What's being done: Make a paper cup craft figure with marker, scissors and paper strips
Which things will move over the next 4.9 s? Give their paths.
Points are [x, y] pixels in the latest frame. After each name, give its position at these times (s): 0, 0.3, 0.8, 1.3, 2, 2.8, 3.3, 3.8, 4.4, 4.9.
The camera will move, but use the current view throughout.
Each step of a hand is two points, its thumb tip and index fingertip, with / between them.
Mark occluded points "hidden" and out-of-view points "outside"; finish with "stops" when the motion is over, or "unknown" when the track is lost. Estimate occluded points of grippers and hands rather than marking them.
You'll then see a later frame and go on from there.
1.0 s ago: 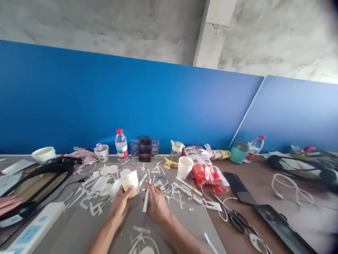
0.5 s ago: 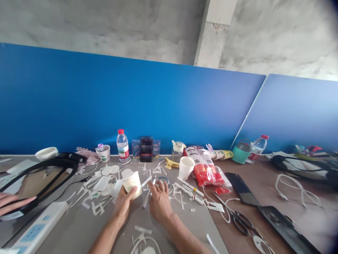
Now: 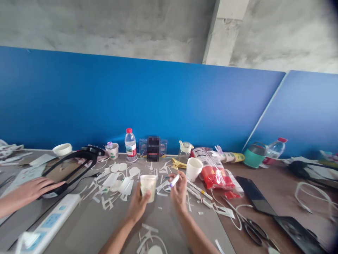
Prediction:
paper cup with green print: [148, 188] [156, 199] [157, 184] stops
white marker with purple end: [174, 181] [164, 193] [178, 181] [179, 181] [180, 182] [156, 217] [154, 214] [155, 211] [157, 209] [158, 214]
purple marker cap: hidden [144, 179] [144, 179] hidden hidden [141, 182] [143, 183] [146, 185] [148, 183] [148, 188]
white marker with yellow band: [150, 182] [150, 182] [150, 182] [149, 184] [142, 189] hidden hidden hidden hidden hidden
left hand: [151, 190]/[149, 181] [162, 208]/[160, 186] [142, 186]/[140, 180] [141, 182]/[146, 175] [141, 180]/[144, 181] [141, 179]/[142, 180] [141, 182]/[144, 181] [146, 183]/[147, 182] [148, 184]/[148, 180] [146, 186]/[148, 185]
right hand: [173, 180]/[176, 172] [164, 188]/[165, 179] [177, 178]/[179, 171] [177, 177]/[177, 169] [176, 176]/[175, 170] [150, 208]/[144, 199] [150, 208]/[143, 199] [150, 206]/[143, 197] [152, 203]/[146, 194] [152, 206]/[145, 202]

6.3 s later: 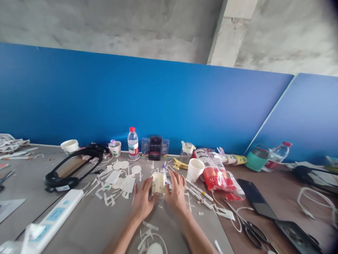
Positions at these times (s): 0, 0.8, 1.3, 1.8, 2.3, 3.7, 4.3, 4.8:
paper cup with green print: [158, 183] [153, 183] [153, 182] [151, 183] [154, 184] [158, 186] stops
left hand: [153, 191]/[154, 178] [143, 190]/[146, 188] [142, 187]/[146, 177] [151, 187]/[147, 175] [152, 189]/[147, 174] [143, 182]/[143, 175] [146, 185]/[149, 180] [127, 183]/[126, 176]
right hand: [169, 185]/[168, 171] [156, 197]/[152, 185] [158, 196]/[152, 184] [160, 193]/[153, 188] [166, 186]/[164, 175] unknown

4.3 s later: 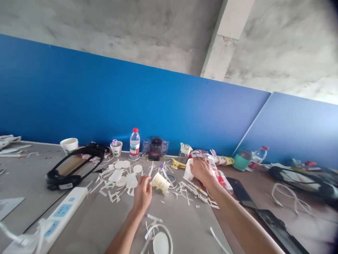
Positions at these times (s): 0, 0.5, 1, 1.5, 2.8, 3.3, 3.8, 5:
white paper piece: [132, 181] [132, 180] [134, 176] hidden [138, 179] [138, 182] [140, 182] [142, 180]
black-handled scissors: [240, 218] [240, 218] [240, 218] [240, 218] [240, 218] [238, 217] [236, 216] [168, 183]
left hand: [149, 183]/[152, 178] [129, 181]/[128, 174] [128, 175]/[129, 172] unknown
right hand: [191, 164]/[192, 161] [168, 170]/[164, 166] [178, 174]/[176, 171] [189, 175]/[186, 174] [211, 202]/[207, 197] unknown

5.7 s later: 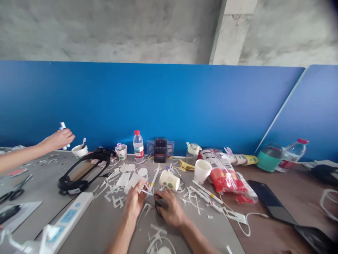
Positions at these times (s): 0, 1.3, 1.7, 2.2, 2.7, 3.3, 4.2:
white paper piece: [136, 183] [148, 183] [147, 183] [145, 182] [147, 182] [147, 182] [144, 183]
left hand: [143, 182]/[141, 182] [153, 184]/[151, 183] [154, 184]/[151, 184] [152, 184]/[148, 184] [153, 185]/[152, 187] [155, 186]/[152, 186] [151, 183]/[147, 182]
right hand: [162, 211]/[153, 193] [163, 203]/[161, 187] [161, 208]/[158, 188] [161, 209]/[158, 189] [161, 208]/[158, 188] [161, 207]/[158, 188] [161, 202]/[161, 187]

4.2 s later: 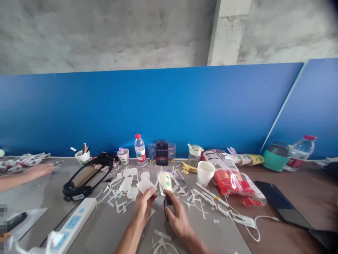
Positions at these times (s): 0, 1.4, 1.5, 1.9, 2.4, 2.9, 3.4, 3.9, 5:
white paper piece: [146, 187] [152, 184] [153, 186] [156, 188] [158, 189] [157, 190] [157, 189] [158, 187] [156, 186]
left hand: [153, 187]/[150, 185] [156, 187]/[154, 184] [157, 188]/[155, 184] [160, 191]/[160, 188] [162, 193]/[162, 190] [162, 193]/[161, 191] [163, 193]/[162, 194] [160, 191]/[159, 189] [156, 187]/[154, 194]

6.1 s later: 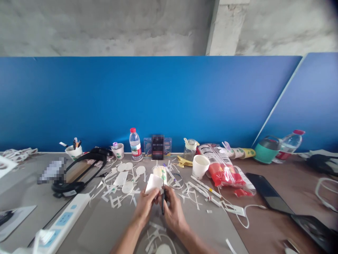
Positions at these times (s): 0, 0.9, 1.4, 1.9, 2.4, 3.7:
white paper piece: [154, 183] [154, 182] [156, 186] [154, 184] [148, 178] [156, 185]
left hand: [159, 188]/[158, 192] [159, 187]/[158, 198] [162, 190]/[160, 200] [161, 189]/[159, 196] [152, 182]/[147, 196] [161, 190]/[159, 199]

